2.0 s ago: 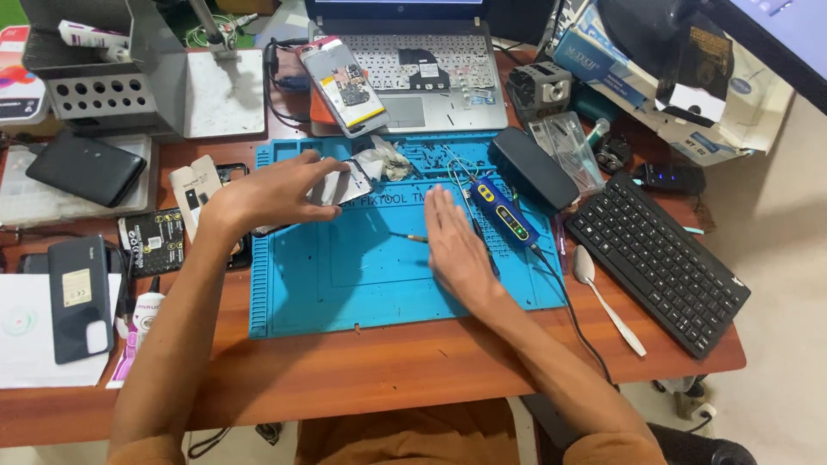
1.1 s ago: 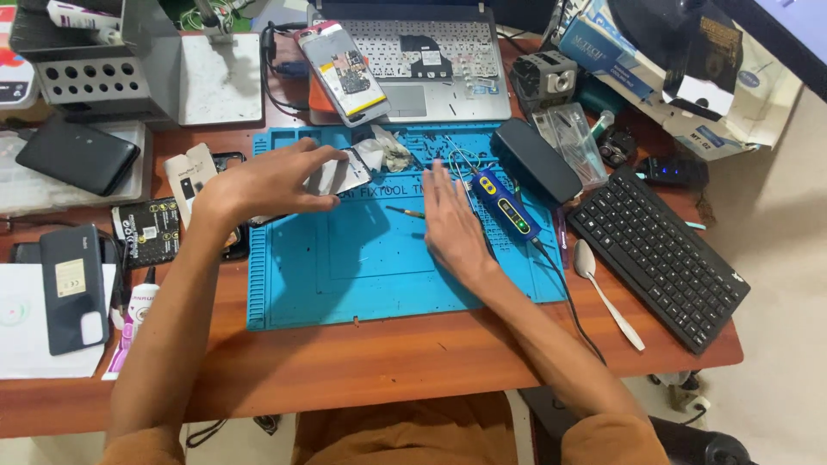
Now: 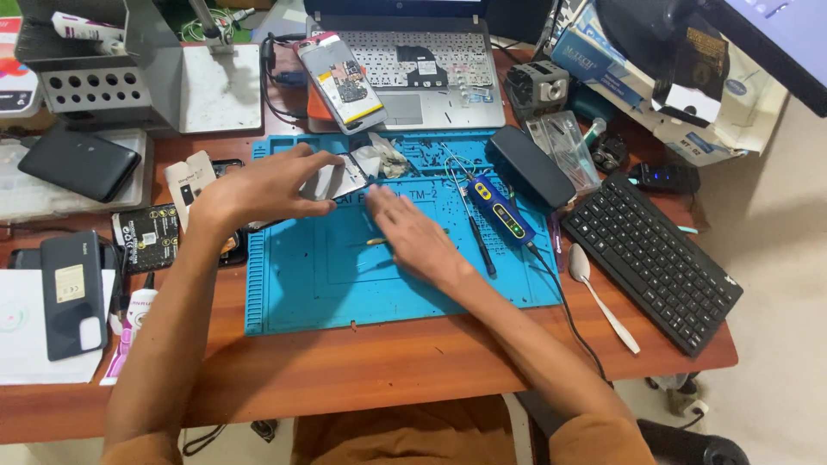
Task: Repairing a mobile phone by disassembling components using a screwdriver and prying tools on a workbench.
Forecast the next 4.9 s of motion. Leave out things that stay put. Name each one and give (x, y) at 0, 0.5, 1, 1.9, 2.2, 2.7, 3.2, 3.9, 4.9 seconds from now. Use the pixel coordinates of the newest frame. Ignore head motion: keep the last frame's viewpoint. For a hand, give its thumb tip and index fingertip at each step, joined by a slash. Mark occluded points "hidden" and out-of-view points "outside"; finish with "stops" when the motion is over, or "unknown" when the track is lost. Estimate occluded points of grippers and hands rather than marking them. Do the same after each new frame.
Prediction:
phone frame with silver inner plate: (310, 189) (307, 187) (302, 178) (272, 169) (281, 176) (281, 173) (289, 174) (309, 183) (359, 220)
green-handled precision knife: (402, 236) (412, 232) (395, 244) (394, 228) (368, 226) (358, 234) (418, 223) (425, 228) (445, 228)
left hand: (333, 211)/(334, 168) (328, 207)/(331, 165) (320, 200)/(323, 156) (293, 191)/(299, 135) (303, 202)/(308, 152) (305, 199)/(305, 153) (309, 202)/(308, 159) (324, 206)/(325, 164) (383, 234)/(388, 202)
right hand: (401, 241)/(369, 207) (418, 245)/(393, 193) (386, 239)/(363, 212) (377, 222)/(368, 187) (374, 236)/(335, 200) (362, 240)/(321, 201) (423, 223)/(397, 184) (429, 229)/(399, 190) (439, 213)/(420, 191)

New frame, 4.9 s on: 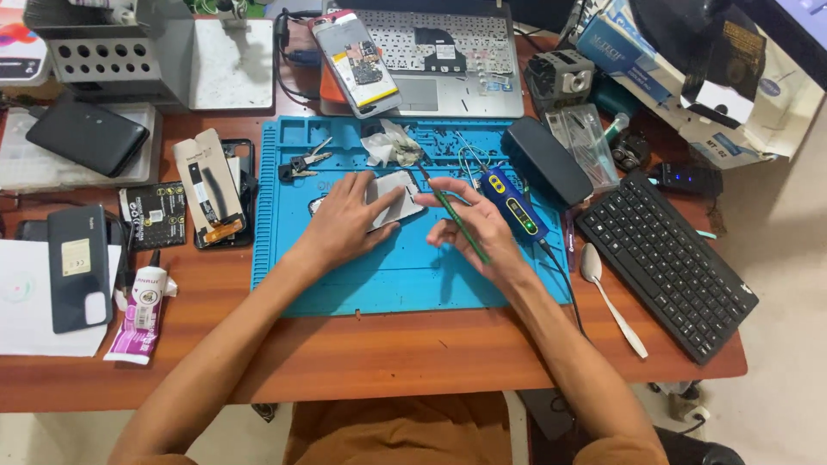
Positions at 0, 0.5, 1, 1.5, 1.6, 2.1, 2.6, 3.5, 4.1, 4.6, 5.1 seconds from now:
phone frame with silver inner plate: (370, 207) (368, 211) (367, 208) (366, 209) (368, 208) (371, 207) (369, 209) (372, 212) (379, 224) (400, 247) (406, 249)
green-handled precision knife: (457, 221) (459, 241) (442, 253) (447, 245) (452, 252) (454, 249) (449, 244) stops
left hand: (393, 223)/(400, 190) (393, 227)/(397, 194) (394, 228)/(396, 192) (393, 226)/(395, 192) (393, 225)/(395, 191) (395, 226)/(396, 191) (397, 226)/(397, 195) (401, 225)/(399, 194) (409, 232)/(393, 199) (400, 234)/(400, 217) (384, 245)/(408, 225)
right hand: (452, 205)/(434, 181) (435, 219)/(441, 213) (426, 236)/(427, 233) (430, 229)/(432, 227) (432, 232)/(432, 228) (434, 226)/(441, 226) (431, 228)/(436, 229) (427, 224)/(434, 227) stops

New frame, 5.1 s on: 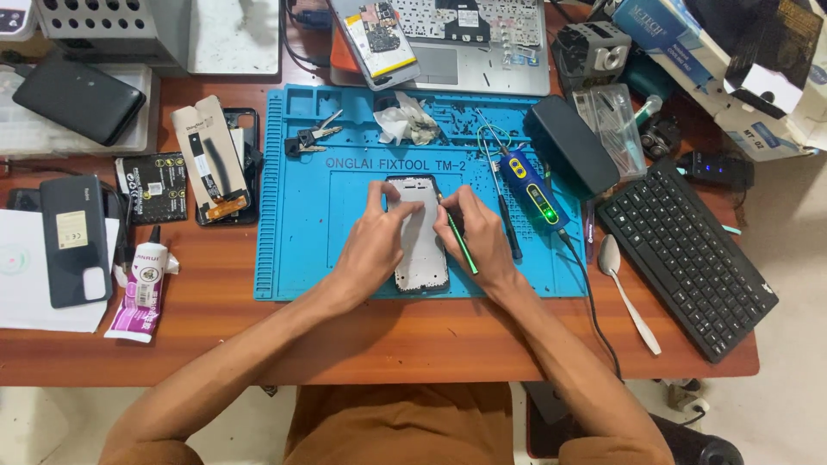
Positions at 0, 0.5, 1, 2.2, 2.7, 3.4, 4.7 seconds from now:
phone frame with silver inner plate: (416, 234) (415, 233) (415, 233) (385, 201) (376, 191) stops
left hand: (393, 229)/(419, 208) (388, 231)/(420, 207) (385, 229)/(421, 208) (398, 230)/(403, 184) (399, 210)/(407, 169) stops

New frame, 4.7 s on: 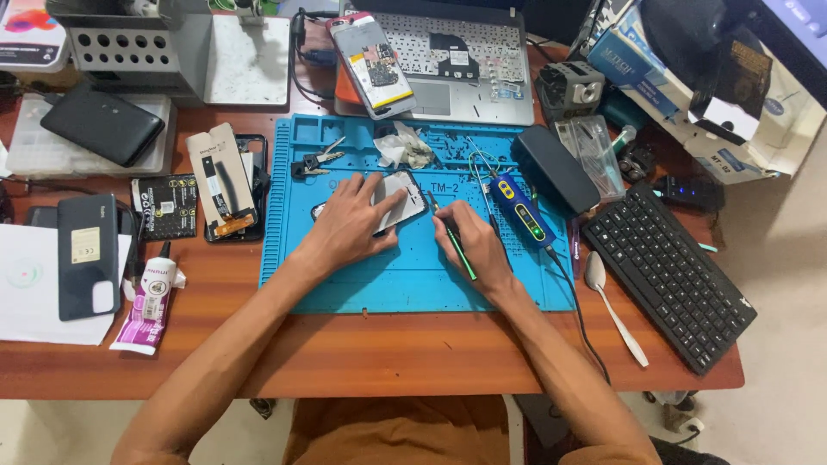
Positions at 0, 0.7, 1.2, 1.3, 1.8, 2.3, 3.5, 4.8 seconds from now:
phone frame with silver inner plate: (371, 209) (372, 207) (370, 202) (371, 201) (376, 198) (385, 200) (372, 199) (370, 200)
green-handled precision knife: (454, 239) (453, 232) (438, 231) (438, 231) (438, 231) (438, 231) (444, 225) (452, 231)
left hand: (393, 228)/(404, 192) (393, 229)/(404, 190) (390, 222)/(402, 184) (390, 223)/(402, 184) (394, 222)/(409, 183) (401, 225)/(421, 190) (394, 219)/(399, 183) (392, 222)/(399, 184)
right hand: (433, 221)/(436, 218) (435, 216)/(434, 207) (451, 222)/(430, 203) (452, 225)/(429, 208) (458, 218)/(438, 204) (449, 209)/(456, 183) (440, 231)/(435, 209) (447, 230)/(434, 228)

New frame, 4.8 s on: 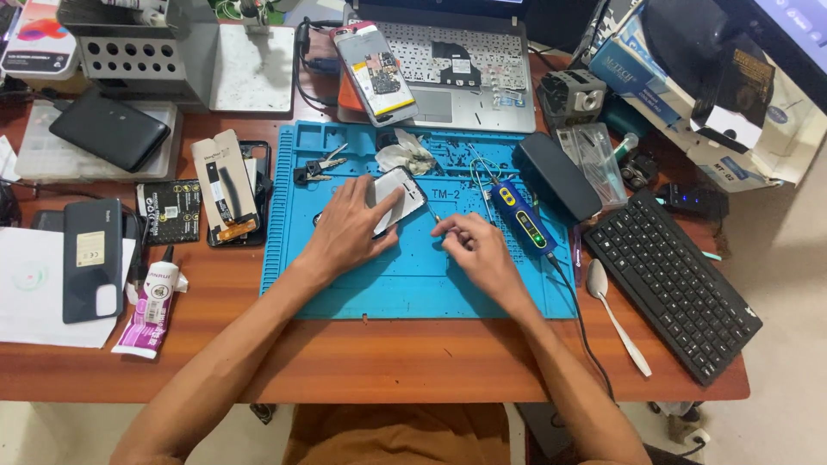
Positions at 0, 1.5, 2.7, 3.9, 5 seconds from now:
green-handled precision knife: (454, 238) (457, 249) (442, 251) (448, 246) (448, 242)
right hand: (448, 237)/(436, 235) (435, 247)/(442, 241) (431, 242)/(426, 235) (437, 243)/(436, 238) (432, 231)/(433, 226)

